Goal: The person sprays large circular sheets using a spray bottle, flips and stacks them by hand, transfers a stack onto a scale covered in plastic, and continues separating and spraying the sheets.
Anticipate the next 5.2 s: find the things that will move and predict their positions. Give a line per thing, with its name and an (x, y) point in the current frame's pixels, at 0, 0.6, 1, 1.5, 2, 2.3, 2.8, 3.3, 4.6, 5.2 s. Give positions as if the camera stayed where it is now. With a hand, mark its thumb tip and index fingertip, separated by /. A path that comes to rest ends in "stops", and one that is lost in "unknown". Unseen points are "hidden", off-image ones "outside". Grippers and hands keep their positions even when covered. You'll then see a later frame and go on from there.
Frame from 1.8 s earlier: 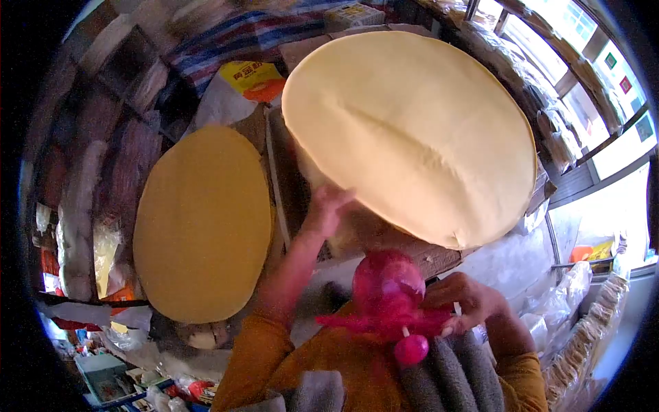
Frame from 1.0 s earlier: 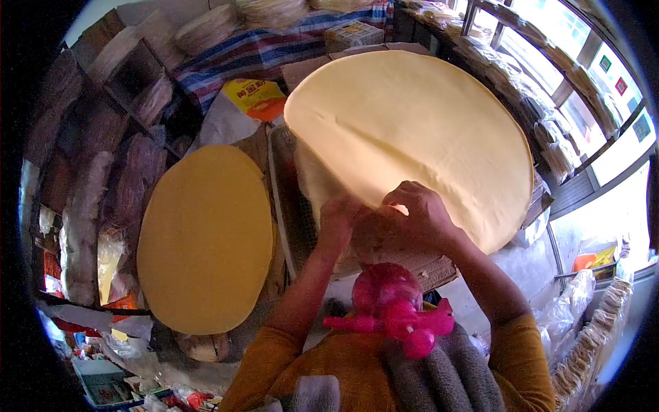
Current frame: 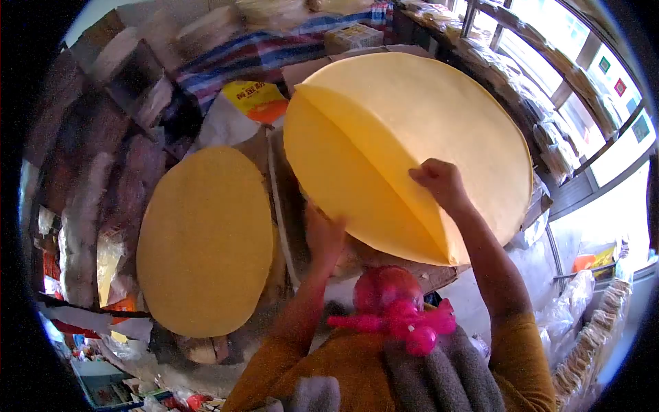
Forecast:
pink spray bottle: (391, 304) (391, 304) (391, 304) (391, 304) (391, 304) (391, 304) (391, 304) (391, 304) (380, 321) (406, 315)
large round yellow sheet: (427, 149) (419, 151) (416, 152) (433, 140) (420, 98) (420, 82) (452, 36) (432, 133) (223, 243) (183, 262)
left hand: (342, 208)/(327, 201) (372, 197)/(368, 202) (354, 200)/(357, 199) (349, 201)/(329, 188) (401, 228)/(400, 200) (401, 228)/(399, 199) (402, 228)/(400, 199) (353, 191)/(360, 180) (181, 318)/(178, 316) (194, 332)/(195, 331)
right hand: (411, 176)/(420, 181) (389, 202)/(388, 209) (393, 195)/(391, 199) (423, 155)/(427, 157) (453, 82)/(444, 80) (456, 40)/(458, 35) outside (406, 243)/(407, 231) (423, 315)/(429, 299) (499, 299)/(483, 302)

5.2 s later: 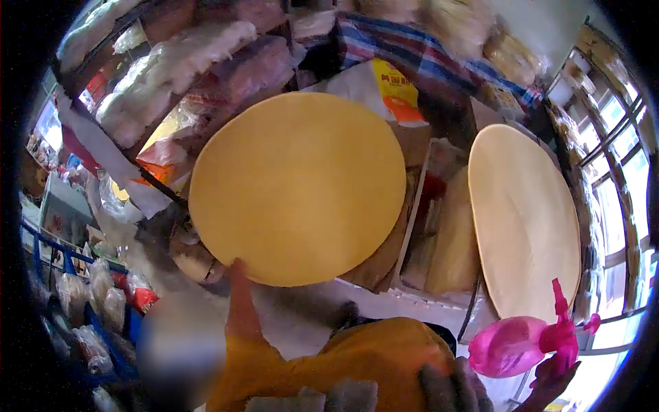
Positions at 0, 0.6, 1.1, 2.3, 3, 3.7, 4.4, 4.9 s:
pink spray bottle: (520, 344) (528, 366) (562, 362) (561, 391) (547, 335) (485, 338) (486, 332) (486, 332)
large round yellow sheet: (298, 188) (299, 188) (303, 183) (337, 186) stops
large round yellow sheet: (525, 225) (525, 225) (525, 225) (534, 241) (535, 243) (539, 241) stops
left hand: (240, 258)/(238, 256) (239, 257)/(232, 254) (257, 253)/(252, 249) (488, 211)/(479, 210) (495, 221)/(488, 224) (505, 233)/(501, 232) (509, 235)/(506, 238) (508, 240)/(504, 242)
right hand: (575, 347)/(560, 350) (584, 367)/(567, 372) (599, 348)/(590, 353) (601, 372)/(591, 381) (594, 337)/(577, 344) (554, 353)/(532, 349) (519, 260)/(521, 255) (522, 247)/(521, 250)

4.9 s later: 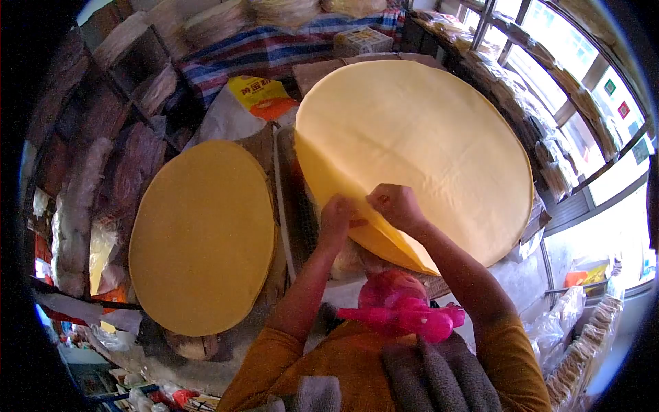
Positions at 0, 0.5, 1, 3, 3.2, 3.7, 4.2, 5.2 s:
pink spray bottle: (397, 308) (397, 308) (397, 308) (397, 308) (397, 308) (397, 308) (438, 317) (481, 222)
large round yellow sheet: (416, 162) (417, 160) (431, 130) (534, 67) (468, 99) (422, 150) (424, 166) (271, 213)
left hand: (350, 200)/(353, 202) (376, 197)/(369, 188) (399, 221)/(396, 200) (450, 253)/(458, 235) (404, 184)/(417, 176) (332, 151)/(331, 148) (338, 184)/(343, 180) (175, 258)/(174, 255)
right hand: (374, 197)/(380, 198) (388, 198)/(392, 197) (461, 136)/(459, 136) outside (514, 175)/(505, 151) (473, 300)/(454, 290) (504, 332)/(483, 312) (555, 158)/(522, 159)

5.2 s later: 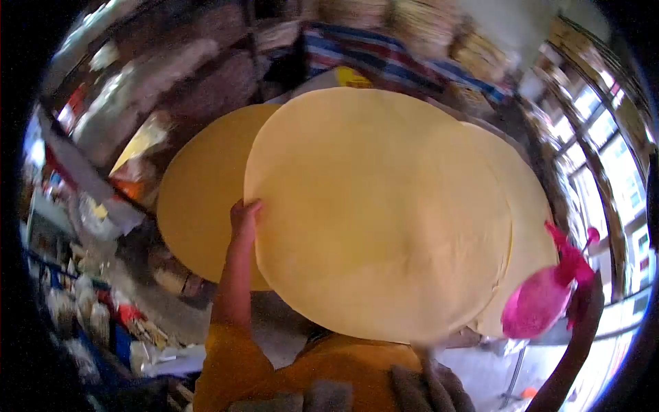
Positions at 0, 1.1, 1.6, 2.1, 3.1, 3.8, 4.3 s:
pink spray bottle: (546, 294) (539, 345) (542, 339) (594, 293) (571, 291) (573, 339) (451, 340)
large round yellow sheet: (378, 214) (261, 194) stops
large round yellow sheet: (527, 221) (527, 221) (527, 221) (523, 244) (532, 244) (522, 245) (522, 244)
left hand: (259, 201)/(258, 197) (243, 278)/(239, 273) (262, 252)/(259, 251) (428, 211)/(418, 214) (472, 230)/(470, 227) (471, 237)/(465, 245) (473, 233)/(477, 248)
right hand: (601, 270)/(584, 264) (599, 339)/(583, 336) (576, 315)/(578, 305) (625, 289)/(621, 285) (612, 290)/(599, 294) (607, 338)/(592, 343) (516, 354)/(493, 355)

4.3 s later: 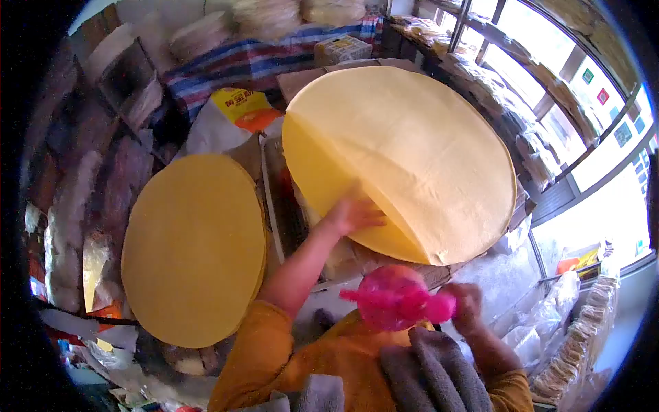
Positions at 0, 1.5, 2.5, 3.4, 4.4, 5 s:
large round yellow sheet: (404, 163) (403, 156) (417, 105) (406, 129) (400, 137) (404, 149)
left hand: (354, 181)/(376, 190) (432, 259)/(446, 255) (389, 197)/(381, 174) (353, 173)/(336, 154) stops
right hand: (463, 294)/(442, 300) (450, 243)/(453, 240) (480, 82)/(474, 74) (398, 97)/(407, 70) (423, 142)/(438, 144) (410, 122)/(415, 115)

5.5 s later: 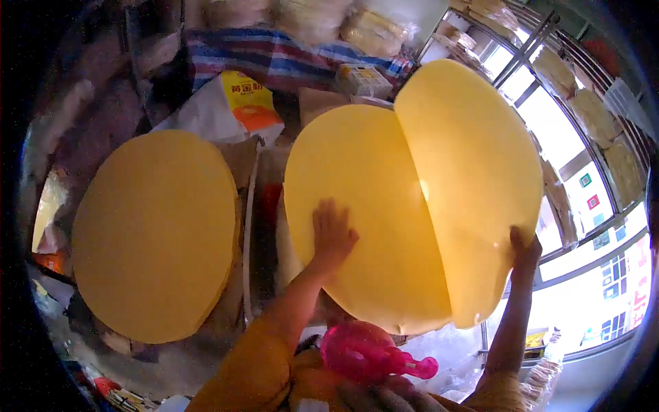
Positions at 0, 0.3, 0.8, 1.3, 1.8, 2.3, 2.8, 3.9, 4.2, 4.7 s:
pink spray bottle: (366, 353) (366, 353) (366, 353) (366, 353) (364, 356) (363, 361) (367, 352) (488, 348) (505, 264) (526, 334)
large round yellow sheet: (472, 185) (471, 189) (396, 213) (426, 216) (389, 211) (240, 221) (139, 242) (158, 243) stops
left hand: (352, 230)/(346, 207) (352, 231)/(346, 207) (359, 230)/(348, 205) (338, 220)/(334, 204) (287, 204)/(287, 202) (112, 256)/(116, 257) (142, 332)/(142, 333) (204, 306)/(205, 316) (309, 245)/(306, 251) (296, 219)/(293, 221)
right hand: (513, 228)/(516, 226) (486, 242)/(490, 237) (418, 306)/(423, 296) (501, 314)/(507, 291) (426, 383)/(406, 362) (414, 376)/(410, 360) (434, 363)/(421, 355) (527, 320)/(517, 338) (562, 241)/(549, 249) (566, 316)/(553, 328)

